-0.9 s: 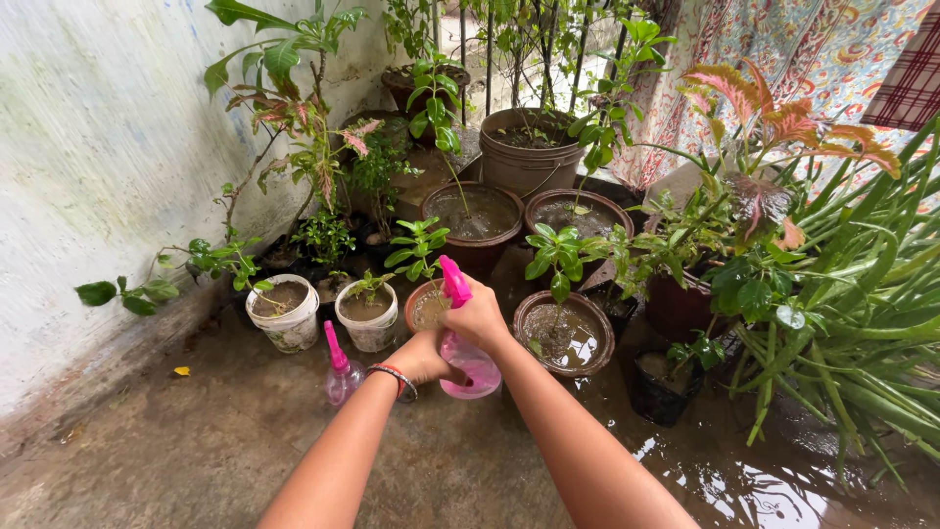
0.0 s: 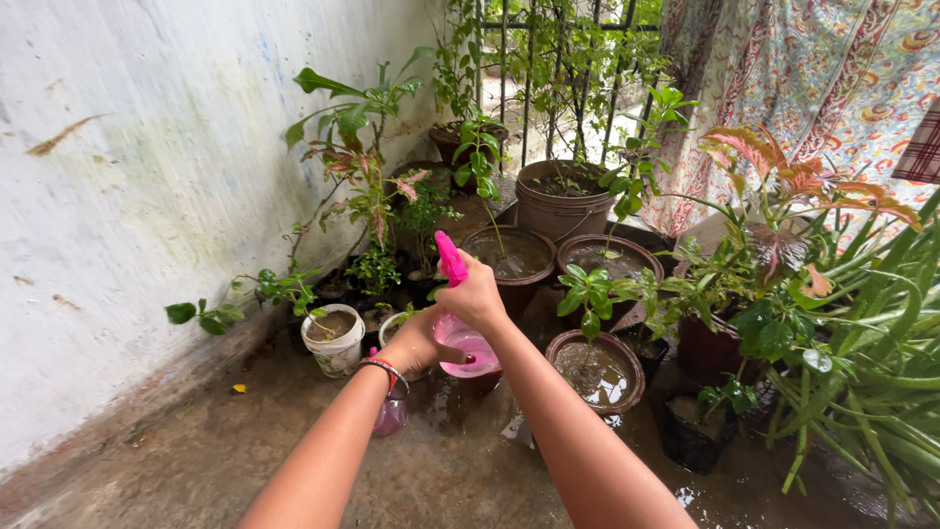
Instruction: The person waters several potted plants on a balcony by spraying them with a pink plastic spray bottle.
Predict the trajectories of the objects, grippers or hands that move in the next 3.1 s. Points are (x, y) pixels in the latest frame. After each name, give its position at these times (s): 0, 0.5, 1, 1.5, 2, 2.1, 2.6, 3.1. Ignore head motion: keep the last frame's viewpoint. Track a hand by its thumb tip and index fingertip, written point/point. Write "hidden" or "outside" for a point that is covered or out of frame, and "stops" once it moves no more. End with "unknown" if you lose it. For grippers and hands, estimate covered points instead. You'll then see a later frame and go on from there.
pink spray bottle: (463, 323) (434, 302) (415, 288) (397, 298) (405, 315) (406, 319) (415, 348) (407, 351)
left hand: (464, 363)/(465, 311) (436, 342)/(437, 292) (436, 342)/(385, 274) (423, 343)/(384, 280) (425, 349)/(411, 313) (427, 354)/(408, 311) (432, 371)/(418, 351) (418, 389)/(415, 351)
right hand: (443, 292)/(445, 270) (413, 267)/(418, 245) (403, 257)/(417, 235) (384, 272)/(397, 247) (377, 305)/(401, 266) (382, 307)/(403, 270) (392, 331)/(405, 308) (384, 334)/(393, 307)

